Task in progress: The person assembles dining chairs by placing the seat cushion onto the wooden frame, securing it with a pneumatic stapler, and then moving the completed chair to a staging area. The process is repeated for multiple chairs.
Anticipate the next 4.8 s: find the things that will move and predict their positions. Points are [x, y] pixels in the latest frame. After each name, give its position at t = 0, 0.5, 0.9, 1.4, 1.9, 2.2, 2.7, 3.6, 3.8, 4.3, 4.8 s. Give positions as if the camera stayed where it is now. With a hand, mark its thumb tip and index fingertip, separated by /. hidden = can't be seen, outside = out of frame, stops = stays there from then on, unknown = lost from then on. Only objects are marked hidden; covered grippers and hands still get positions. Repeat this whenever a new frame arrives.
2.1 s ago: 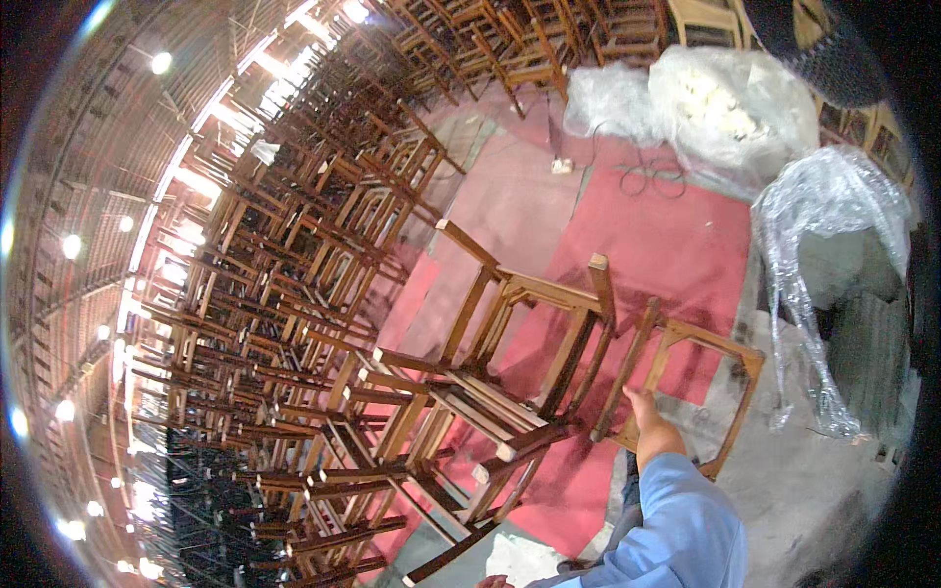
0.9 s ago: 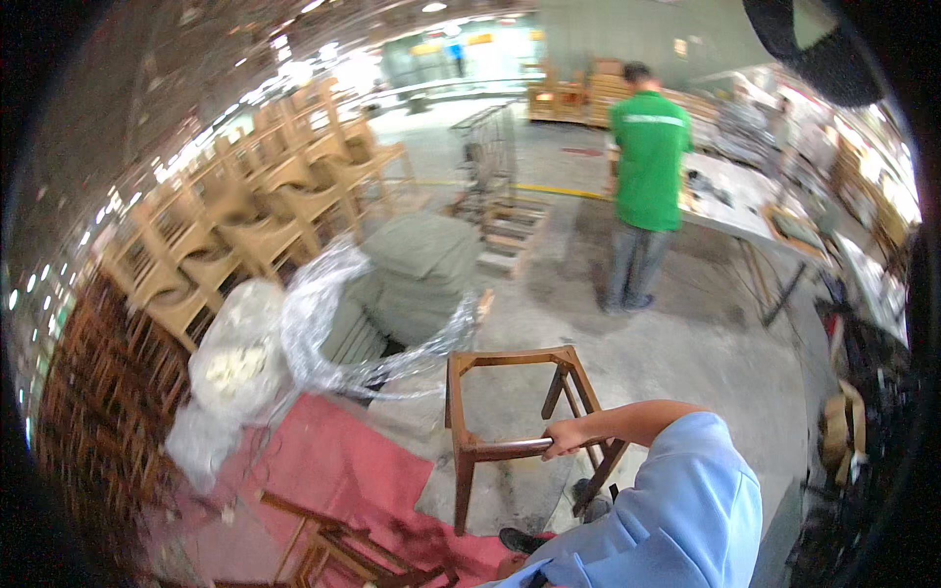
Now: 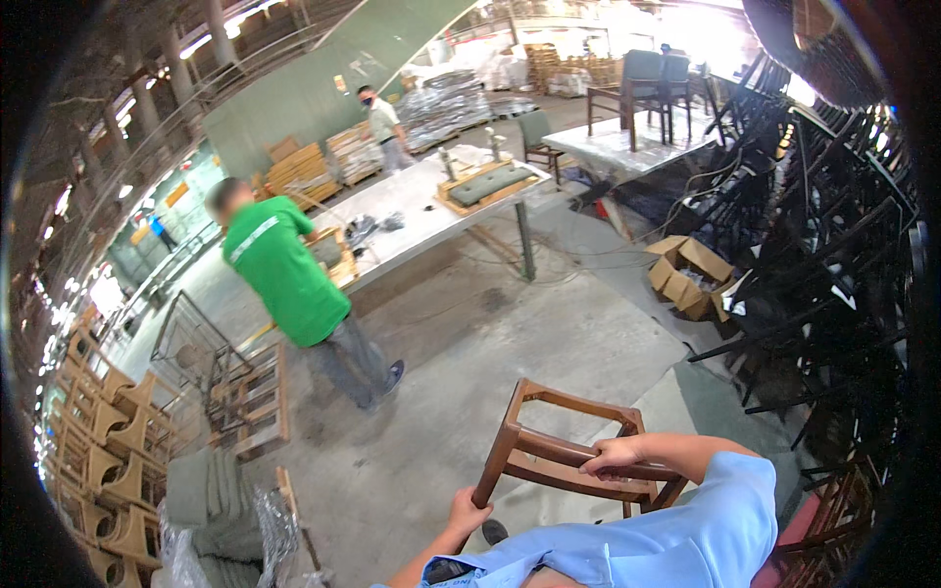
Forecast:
brown wooden chair frame: [566, 456] [565, 368] [562, 287] [562, 282] [517, 207] [511, 192] [510, 183] [511, 195] [512, 197] [514, 206] [520, 210]
left hand: [493, 508]/[483, 502] [495, 393]/[492, 381] [505, 308]/[501, 301] [504, 263]/[499, 262] [476, 202]/[473, 208] [466, 190]/[470, 202] [464, 189]/[471, 199] [469, 194]/[477, 203] [469, 195]/[477, 205] stops
right hand: [580, 475]/[600, 479] [570, 352]/[580, 369] [572, 267]/[581, 278] [625, 290]/[611, 306] [562, 187]/[562, 198] [550, 167]/[550, 173] [537, 163]/[541, 169] [538, 164]/[541, 168] [538, 164]/[542, 169] [526, 169]/[533, 183] [529, 170]/[535, 181]

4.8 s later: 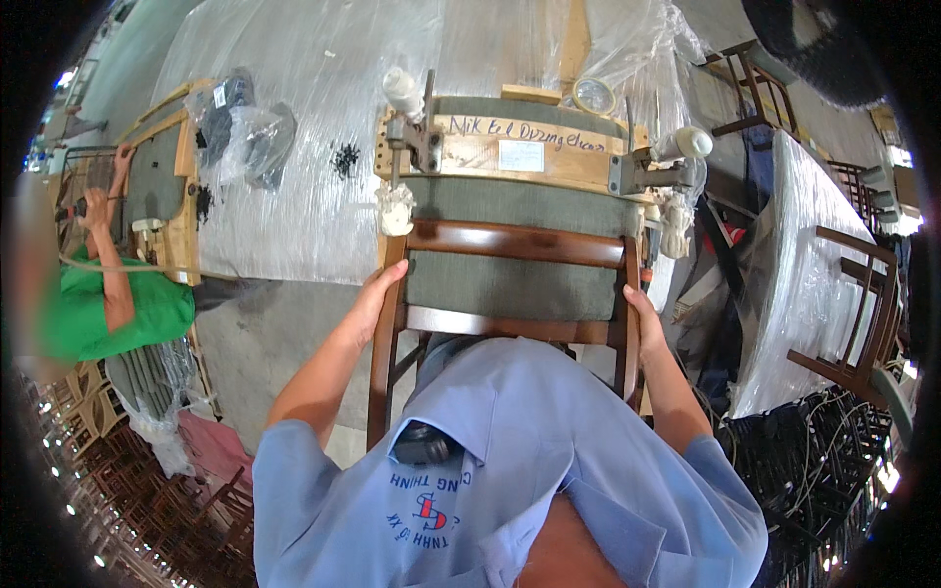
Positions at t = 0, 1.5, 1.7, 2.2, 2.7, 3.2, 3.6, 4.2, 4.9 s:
metal toggle clamp with white wrapped handle: [403, 143] [446, 151] [414, 157] stops
metal toggle clamp with white wrapped handle: [665, 176] hidden hidden [646, 178] [640, 171] [639, 178] stops
handful of small black screws: hidden hidden hidden hidden hidden hidden [348, 162] [352, 172] [341, 183]
left hand: [402, 265]/[412, 271] [421, 257]/[429, 254] [411, 256]/[423, 259] [404, 250]/[415, 252] [402, 256]/[409, 258] [368, 248]/[373, 254] [351, 172]/[333, 179] [353, 185]/[348, 184] [344, 180]/[345, 190]
right hand: [628, 291]/[619, 288] [437, 53]/[446, 62] [429, 63]/[466, 42] [646, 66]/[661, 73] [626, 78]/[627, 92] [683, 149]/[684, 148] [618, 275]/[637, 274] stops

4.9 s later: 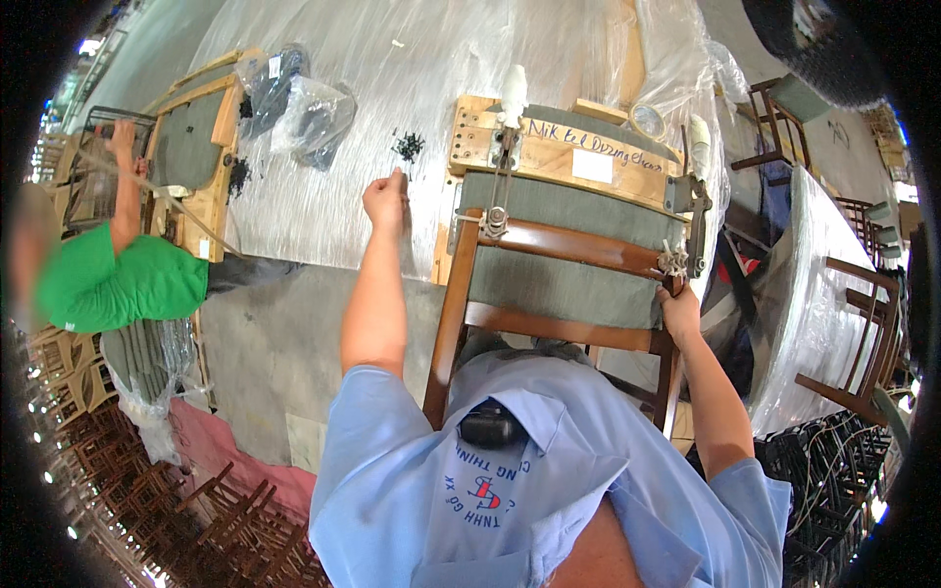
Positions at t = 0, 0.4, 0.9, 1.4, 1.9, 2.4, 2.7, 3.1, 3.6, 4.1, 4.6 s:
brown wooden chair frame: [559, 326] [559, 326] [559, 326] [576, 333] [588, 332] [583, 333] [572, 329] stops
handful of small black screws: [400, 173] [403, 184] [438, 231] [565, 251] [568, 289] hidden hidden hidden hidden hidden hidden
left hand: [403, 170]/[402, 181] [398, 172]/[401, 178] [415, 210]/[447, 205] [564, 235]/[577, 235] [579, 290]/[581, 289] [579, 302]/[580, 299] [579, 303]/[581, 301] [573, 307]/[578, 303] [578, 306]/[583, 303] stops
right hand: [662, 292]/[675, 294] [658, 284]/[673, 282] [647, 276]/[661, 264] [658, 293]/[660, 285] [656, 299]/[654, 296] [653, 304]/[650, 299] [658, 306]/[655, 302] stops

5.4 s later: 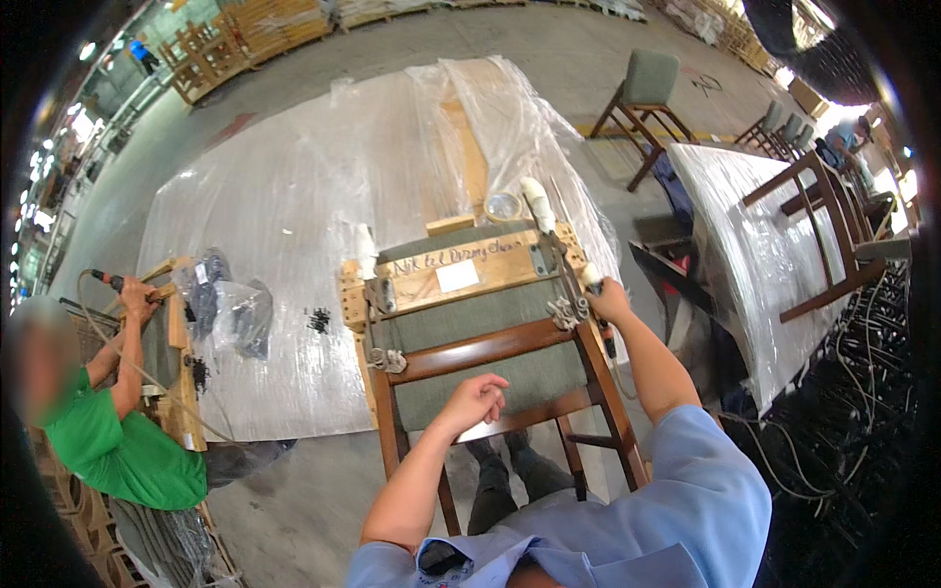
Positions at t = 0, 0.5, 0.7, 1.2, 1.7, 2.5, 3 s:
pneumatic screwdriver with long bit: [597, 294] [702, 386] [701, 569] [627, 567] [605, 506] [601, 492] [605, 474]
handful of small black screws: hidden hidden hidden [529, 427] [490, 406] [488, 424] hidden
left hand: [497, 393]/[506, 389] [503, 385]/[508, 383] [514, 387]/[519, 383] [531, 413]/[531, 419] [485, 402]/[485, 413] [491, 411]/[488, 423] [502, 420]/[505, 419]
right hand: [586, 296]/[599, 290] [700, 372]/[684, 364] [690, 545]/[676, 513] [596, 555]/[597, 539] [573, 508]/[566, 506] [583, 529]/[568, 513] [584, 506]/[570, 501]

